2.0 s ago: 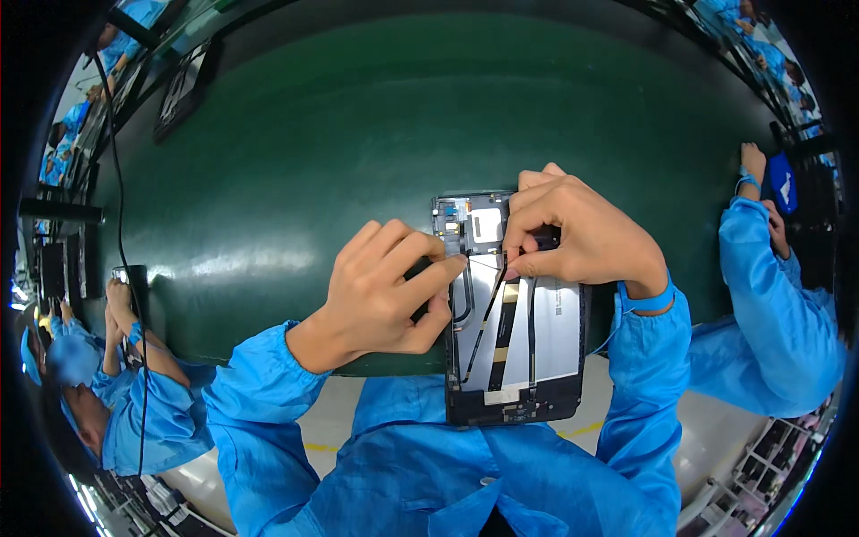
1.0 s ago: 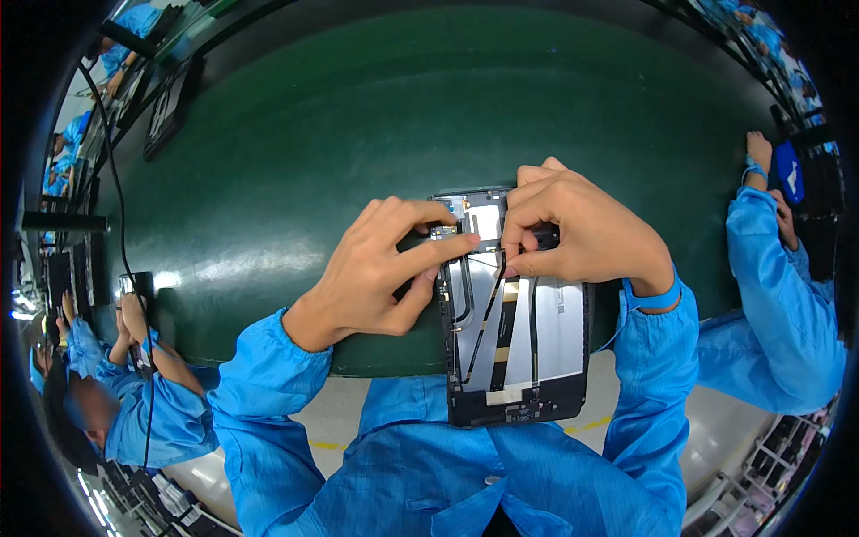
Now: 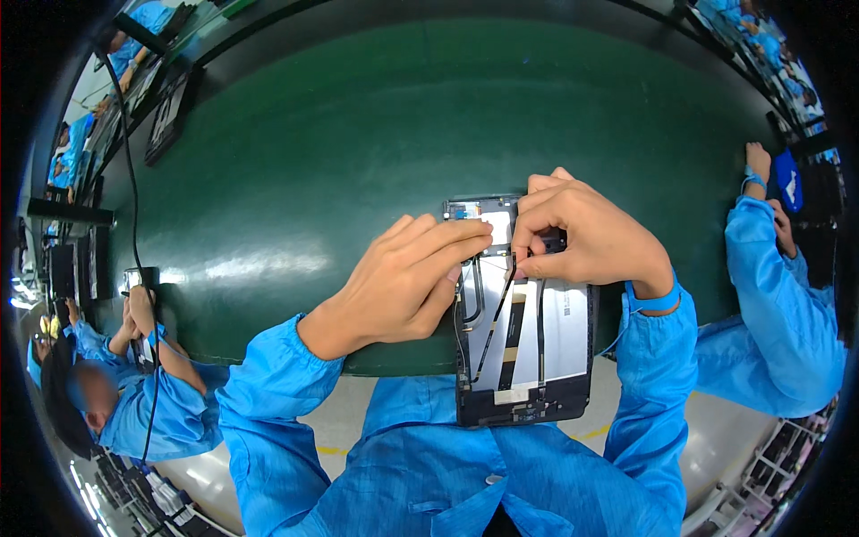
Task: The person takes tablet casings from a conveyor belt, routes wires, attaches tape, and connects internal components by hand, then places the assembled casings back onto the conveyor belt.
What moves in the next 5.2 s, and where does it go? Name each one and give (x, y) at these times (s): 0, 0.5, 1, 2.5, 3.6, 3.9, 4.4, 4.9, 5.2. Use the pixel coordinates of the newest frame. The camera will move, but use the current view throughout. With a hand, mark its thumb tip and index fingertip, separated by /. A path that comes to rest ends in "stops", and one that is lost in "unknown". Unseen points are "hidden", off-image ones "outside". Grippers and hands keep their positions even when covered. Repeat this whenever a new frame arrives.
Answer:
left hand: (444, 271)/(484, 243) (445, 264)/(477, 244) (448, 301)/(463, 295) (435, 282)/(451, 271) (468, 335)/(459, 273) (458, 293)/(459, 266) (472, 285)/(512, 268) (492, 303)/(552, 280) (498, 312)/(553, 279)
right hand: (527, 274)/(531, 266) (526, 275)/(530, 267) (522, 276)/(529, 266) (526, 275)/(530, 267) (563, 248)/(566, 243) (564, 244)/(572, 241) (567, 248)/(560, 224) (575, 251)/(536, 186) (576, 251)/(531, 173)

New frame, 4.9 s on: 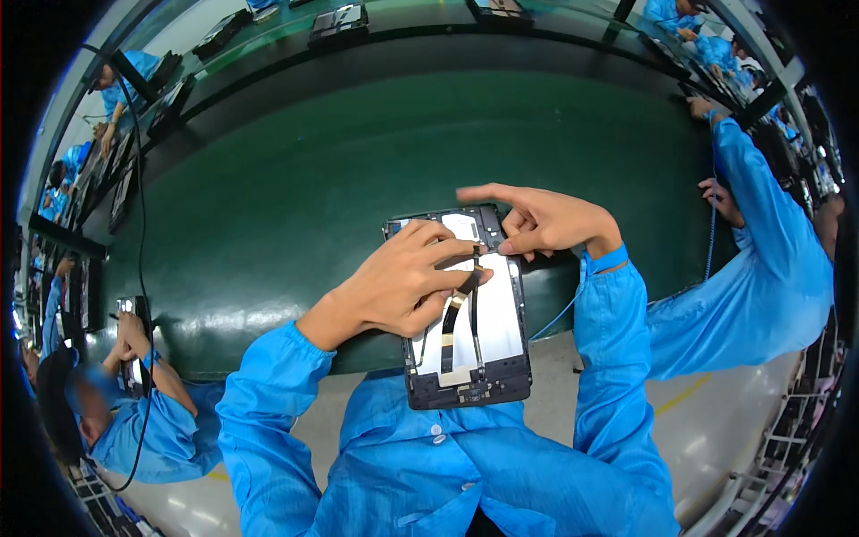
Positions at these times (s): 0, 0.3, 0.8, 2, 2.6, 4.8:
left hand: (432, 302)/(483, 278) (438, 309)/(484, 276) (453, 314)/(476, 282) (468, 330)/(463, 299) (469, 322)/(469, 297) (481, 319)/(482, 292)
right hand: (503, 251)/(464, 203) (504, 252)/(458, 193) (505, 253)/(454, 195) (487, 229)/(455, 188) (459, 229)/(449, 209) (498, 251)/(464, 214)

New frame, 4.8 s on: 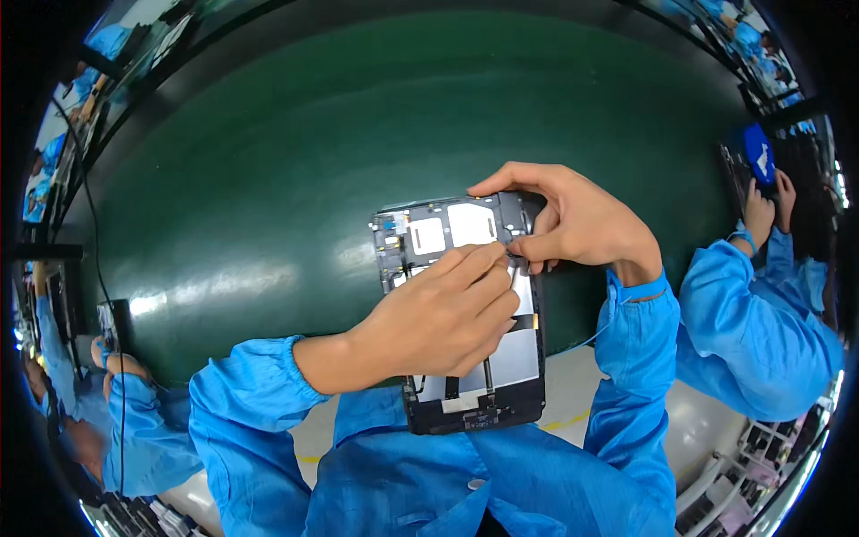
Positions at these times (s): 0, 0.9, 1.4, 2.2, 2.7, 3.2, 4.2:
left hand: (493, 330)/(497, 301) (383, 236)/(373, 195) (380, 234)/(392, 206) (367, 308)/(364, 316) (395, 383)/(399, 376) (400, 381)/(401, 368) (398, 368)/(398, 336)
right hand: (520, 251)/(478, 200) (513, 169)/(503, 150) (515, 147)/(509, 135) (425, 338)/(431, 330) (434, 315)/(435, 319) (417, 312)/(419, 306) (408, 300)/(415, 291)

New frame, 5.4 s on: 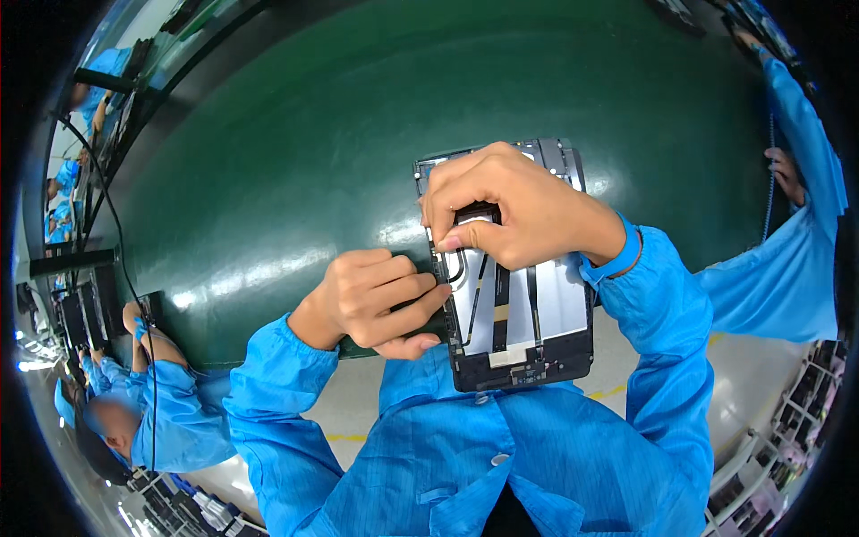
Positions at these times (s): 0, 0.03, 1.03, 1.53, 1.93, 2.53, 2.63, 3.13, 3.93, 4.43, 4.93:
left hand: (436, 327)/(443, 288) (436, 327)/(442, 288) (446, 333)/(434, 289) (447, 318)/(435, 265) (444, 301)/(435, 251) (440, 292)/(431, 242) (438, 283)/(428, 233) (437, 312)/(433, 261) (435, 285)/(432, 236) (427, 293)/(432, 229) (427, 284)/(433, 224)
right hand: (452, 241)/(453, 238) (454, 242)/(453, 239) (436, 229)/(430, 221) (441, 207)/(432, 195) (440, 200)/(432, 190) (439, 197)/(432, 188) (438, 197)/(431, 188) (438, 200)/(434, 186) (448, 205)/(442, 195) (455, 204)/(460, 198) (450, 202)/(452, 196)

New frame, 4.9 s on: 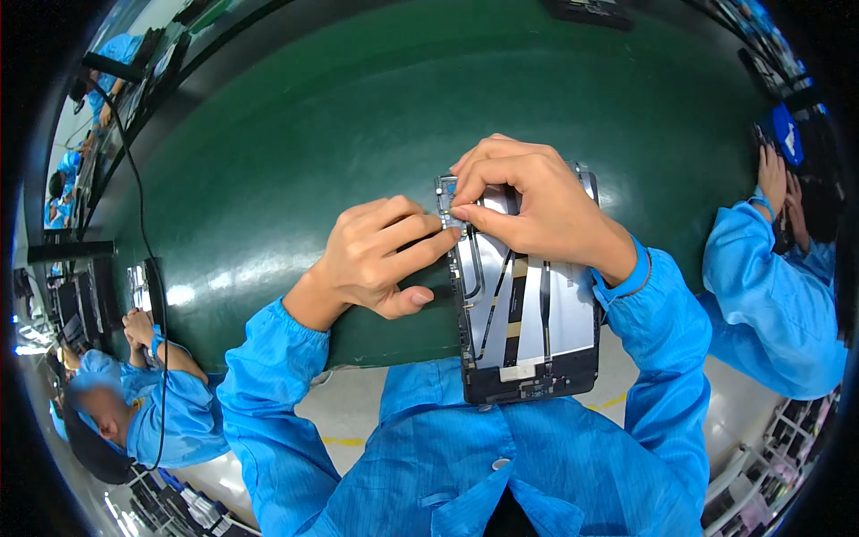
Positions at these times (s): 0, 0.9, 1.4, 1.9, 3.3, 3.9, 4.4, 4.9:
open black tablet casing with silver panel and flex cables: (523, 285) (525, 288) (517, 212) (322, 55) (195, 70) stops
open black tablet casing with silver panel and flex cables: (588, 9) (588, 9) (588, 9) (588, 9) outside (490, 156) (551, 270) (514, 349)
left hand: (442, 291)/(449, 233) (465, 349)/(483, 299) (496, 320)/(555, 277) (340, 103)/(339, 56) (304, 86)/(308, 52) (439, 172)/(451, 147) (490, 287)/(489, 266) (450, 250)/(466, 225)
right hand: (467, 212)/(469, 206) (497, 134)/(489, 96) (547, 74)/(555, 77) (555, 77)/(554, 58) (508, 34)/outside (547, 271)/(554, 203) (575, 80)/(577, 45) (515, 150)/(505, 151)

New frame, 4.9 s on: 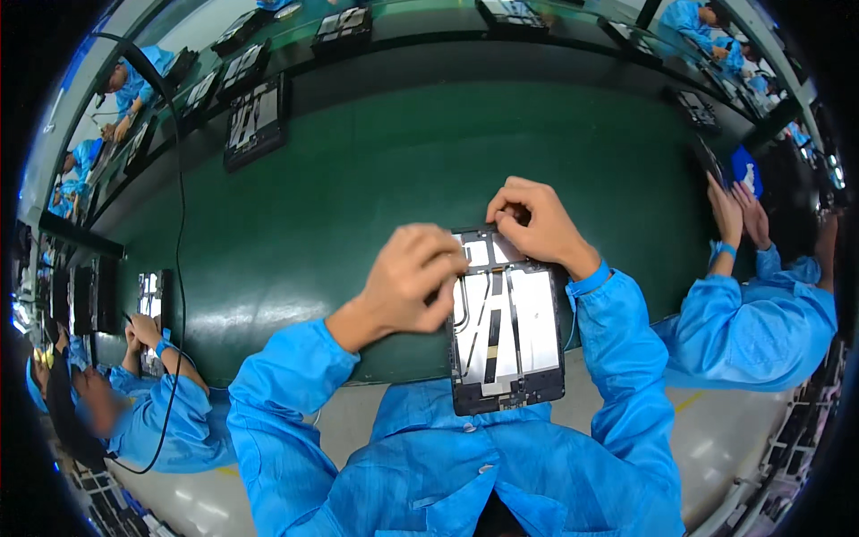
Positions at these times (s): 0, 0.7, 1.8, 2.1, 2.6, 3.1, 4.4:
open black tablet casing with silver panel and flex cables: (503, 320) (513, 298) (492, 284) (490, 281) (491, 278) (494, 277) (491, 266)
left hand: (449, 292)/(462, 271) (435, 296)/(466, 228) (440, 293)/(475, 212) (442, 287)/(472, 208) (444, 286)/(470, 204) (442, 287)/(467, 255) (438, 301)/(454, 275)
right hand: (500, 217)/(492, 218) (500, 225)/(504, 220) (505, 227)/(507, 219) (501, 241)/(503, 232) (496, 264)/(505, 252) (500, 255)/(501, 249) (511, 289)/(509, 278)

